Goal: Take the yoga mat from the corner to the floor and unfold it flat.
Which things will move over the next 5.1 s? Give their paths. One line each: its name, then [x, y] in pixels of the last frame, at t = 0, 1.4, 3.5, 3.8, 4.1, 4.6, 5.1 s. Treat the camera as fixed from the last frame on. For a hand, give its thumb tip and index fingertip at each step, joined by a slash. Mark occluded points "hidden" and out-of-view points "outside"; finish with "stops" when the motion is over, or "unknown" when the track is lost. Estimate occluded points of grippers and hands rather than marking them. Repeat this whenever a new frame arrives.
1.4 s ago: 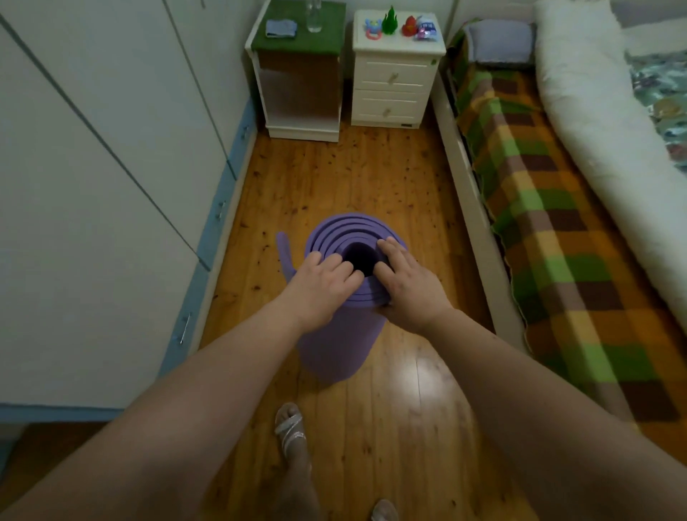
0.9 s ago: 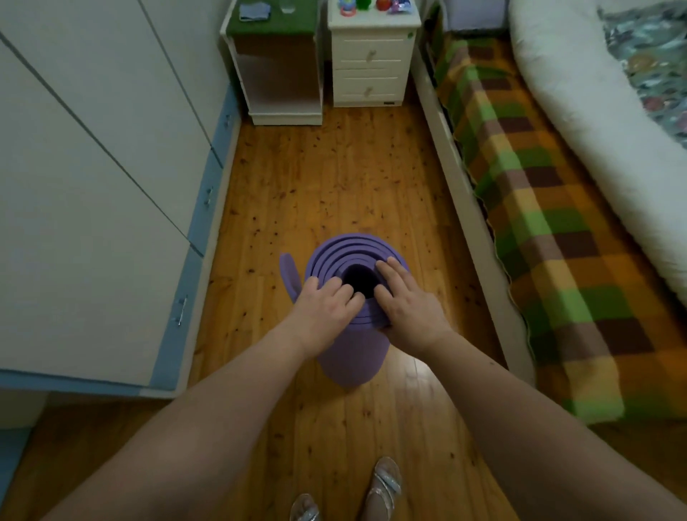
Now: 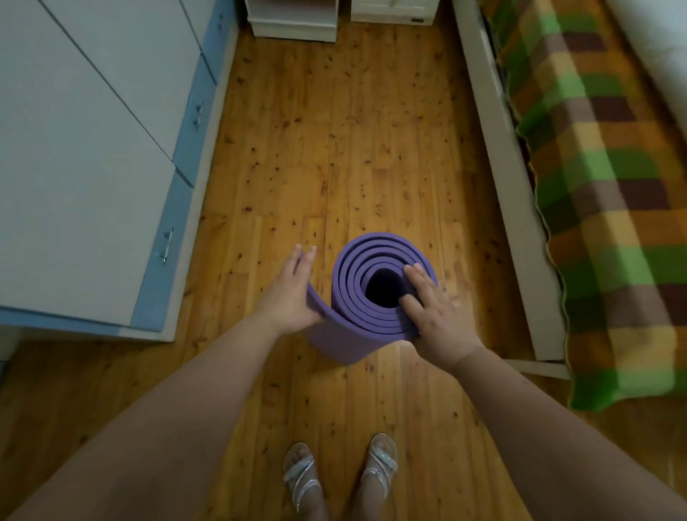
purple yoga mat: [367, 301] [307, 247] hidden [355, 222] [348, 196] [351, 219] [347, 245]
left hand: [323, 315]/[311, 243] [289, 273]/[281, 217] unknown
right hand: [406, 325]/[397, 300] [363, 267]/[355, 245] unknown

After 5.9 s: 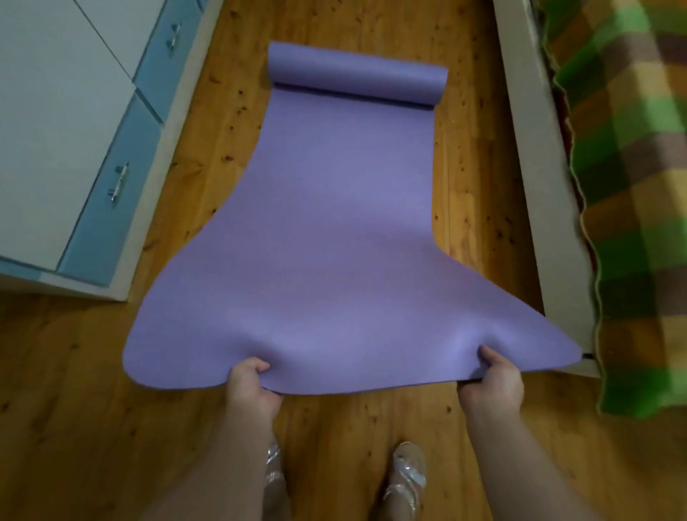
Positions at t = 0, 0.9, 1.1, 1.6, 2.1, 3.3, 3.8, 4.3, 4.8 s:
purple yoga mat: [343, 236] [355, 237] [355, 237] [355, 237] [355, 237] [355, 237] [355, 237] [355, 237] [354, 86]
left hand: [271, 367]/[277, 342] [321, 385]/[325, 383] [322, 368]/[327, 363] [258, 244]/[272, 247] outside outside outside [322, 12]/[325, 4] [330, 68]/[331, 59]
right hand: [473, 345]/[479, 338] [423, 411]/[419, 408] [436, 387]/[429, 384] [449, 290]/[430, 285] [459, 46]/[434, 81] outside outside [368, 29]/[367, 44] [374, 76]/[374, 66]

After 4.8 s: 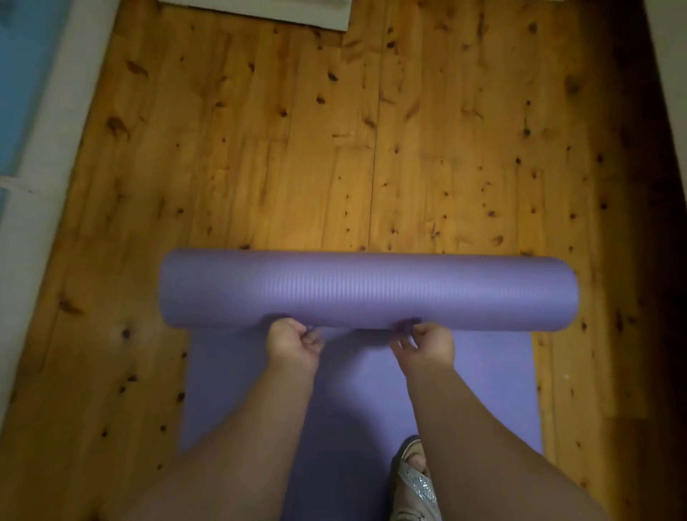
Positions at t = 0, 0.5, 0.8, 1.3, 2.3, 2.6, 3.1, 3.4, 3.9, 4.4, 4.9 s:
purple yoga mat: [365, 360] [368, 288] [358, 263] [356, 208] [340, 220] [359, 191] [373, 153] [373, 144] [361, 145] [361, 157] [359, 163]
left hand: [309, 331]/[311, 320] [316, 222]/[330, 212] [305, 225]/[299, 220] [316, 142]/[317, 109] [248, 106]/[261, 106] [293, 151]/[306, 147] [341, 98]/[333, 75] [344, 71]/[347, 47] [329, 80]/[320, 52] [330, 83]/[320, 53] [331, 75]/[317, 48]
right hand: [410, 333]/[411, 319] [430, 242]/[420, 235] [398, 230]/[401, 225] [398, 131]/[413, 109] [410, 119]/[413, 139] [420, 144]/[417, 148] [423, 100]/[429, 86] [420, 72]/[418, 43] [397, 61]/[403, 13] [379, 66]/[381, 37] [388, 66]/[385, 11]

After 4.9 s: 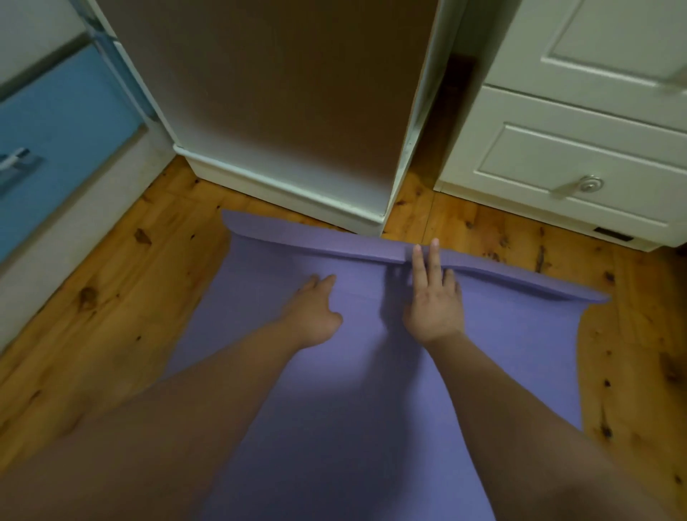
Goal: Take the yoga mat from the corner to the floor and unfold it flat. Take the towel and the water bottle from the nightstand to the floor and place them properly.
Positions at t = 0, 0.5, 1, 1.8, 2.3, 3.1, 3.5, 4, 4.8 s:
purple yoga mat: [365, 376] [352, 368] stops
left hand: [335, 311]/[330, 270] [322, 353]/[320, 307] [273, 431]/[271, 327] unknown
right hand: [414, 303]/[420, 248] [414, 364]/[415, 315] [449, 463]/[461, 365] unknown

